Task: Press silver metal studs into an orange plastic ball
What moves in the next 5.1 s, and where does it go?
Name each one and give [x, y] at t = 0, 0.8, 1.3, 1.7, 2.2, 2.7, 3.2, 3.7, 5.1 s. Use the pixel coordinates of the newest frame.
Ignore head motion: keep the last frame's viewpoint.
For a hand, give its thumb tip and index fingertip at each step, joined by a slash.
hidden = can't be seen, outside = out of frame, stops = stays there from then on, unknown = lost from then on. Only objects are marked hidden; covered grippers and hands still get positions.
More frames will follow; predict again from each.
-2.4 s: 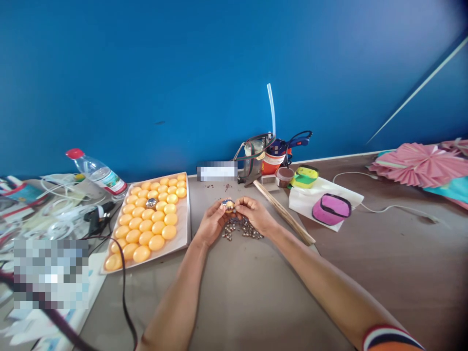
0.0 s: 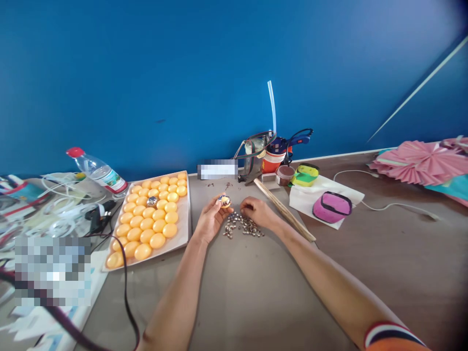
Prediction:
left hand: [221, 202]/[225, 195] [223, 203]/[225, 195] [230, 207]/[228, 196] [231, 208]/[227, 197] [231, 209]/[227, 198] [234, 210]/[229, 199] [225, 204]/[222, 194] [224, 203]/[223, 195] [228, 206]/[227, 196]
right hand: [244, 210]/[241, 212] [242, 208]/[240, 209] [238, 206]/[235, 207] [237, 206]/[235, 207] [238, 206]/[236, 208] [238, 206]/[239, 208] [243, 206]/[236, 204] [237, 214]/[233, 215] [241, 200]/[244, 204]

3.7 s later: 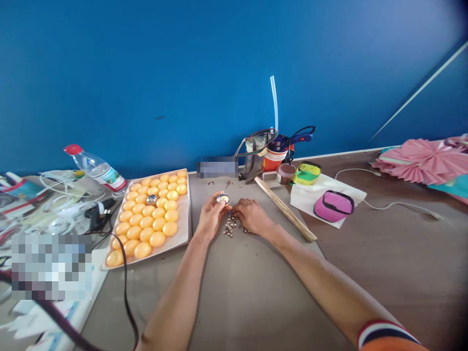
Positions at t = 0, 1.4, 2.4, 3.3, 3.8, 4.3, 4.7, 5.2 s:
orange ball with silver studs: [223, 200] [228, 201] [230, 203] [232, 205] [231, 202] [225, 199] [224, 199] [221, 198]
left hand: [225, 201]/[224, 193] [229, 205]/[228, 194] [231, 206]/[233, 195] [235, 208]/[233, 198] unknown
right hand: [238, 213]/[233, 214] [242, 199]/[245, 203] [238, 205]/[237, 206] [238, 205]/[241, 206] [236, 204]/[238, 198] [245, 200]/[245, 198] [241, 212]/[235, 207] [239, 211]/[234, 209]

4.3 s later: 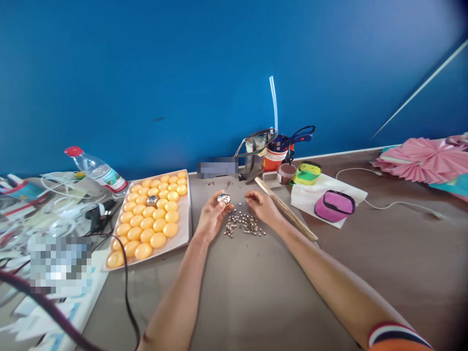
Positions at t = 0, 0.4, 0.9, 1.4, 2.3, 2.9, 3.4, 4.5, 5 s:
orange ball with silver studs: [224, 200] [224, 200] [221, 199] [220, 199] [224, 201] [223, 205] [230, 207] stops
left hand: [225, 203]/[224, 192] [225, 203]/[225, 192] [221, 200]/[221, 191] [221, 200]/[220, 191] [225, 204]/[224, 193] [223, 210]/[223, 197] [220, 206]/[220, 197] [211, 170]/[211, 159] [206, 165]/[206, 167]
right hand: [245, 200]/[245, 198] [241, 212]/[235, 208] [240, 212]/[234, 209] [239, 215]/[237, 218] [241, 204]/[240, 204] [239, 206]/[236, 208] [245, 194]/[240, 201] [251, 188]/[242, 199] [250, 188]/[241, 198]

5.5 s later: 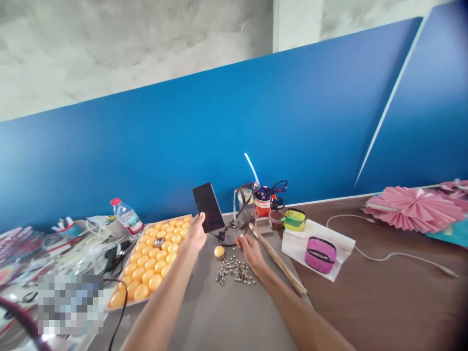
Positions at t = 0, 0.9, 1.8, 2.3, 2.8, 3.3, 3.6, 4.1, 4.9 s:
black smartphone: [217, 216] [220, 224] [223, 227] [226, 223] [233, 225] [236, 225] [229, 223] [227, 224] [233, 227]
right hand: [241, 234]/[237, 242] [233, 244]/[234, 226] [236, 243]/[237, 227] [237, 241]/[239, 226] [238, 238]/[236, 234] [239, 237]/[236, 231] [237, 238]/[234, 231] [235, 240]/[231, 231] [242, 231]/[245, 221]

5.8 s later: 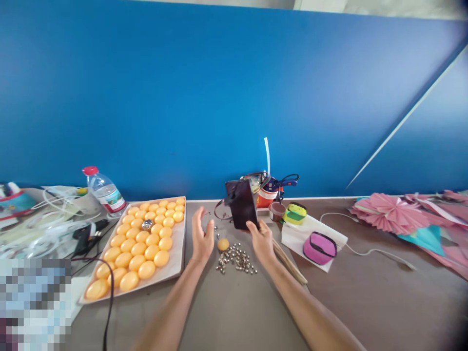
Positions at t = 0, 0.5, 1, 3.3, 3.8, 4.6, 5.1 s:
black smartphone: [241, 205] [233, 207] [236, 211] [240, 215] [240, 215] [241, 216] [244, 217]
left hand: [211, 221]/[205, 209] [229, 228]/[230, 219] [229, 229]/[230, 221] [228, 234]/[234, 224] stops
right hand: [248, 222]/[246, 218] [241, 225]/[234, 218] [243, 228]/[249, 209] unknown

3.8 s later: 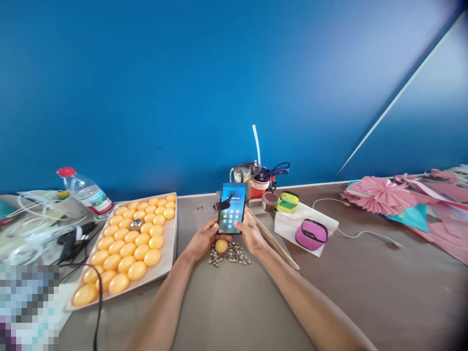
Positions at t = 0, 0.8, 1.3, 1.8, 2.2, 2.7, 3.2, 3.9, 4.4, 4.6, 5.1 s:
black smartphone: [231, 209] [233, 210] [235, 210] [234, 210] [236, 210] [233, 209] [232, 209] [222, 205] [223, 207] [224, 212] [227, 218]
left hand: [219, 225]/[225, 215] [220, 225]/[225, 216] [223, 226]/[227, 216] [221, 225]/[224, 215] [224, 226]/[228, 217] [220, 224]/[224, 216] [220, 224]/[224, 216] [213, 218]/[219, 214] [212, 218]/[215, 210] [207, 215]/[199, 203] [195, 211]/[177, 203]

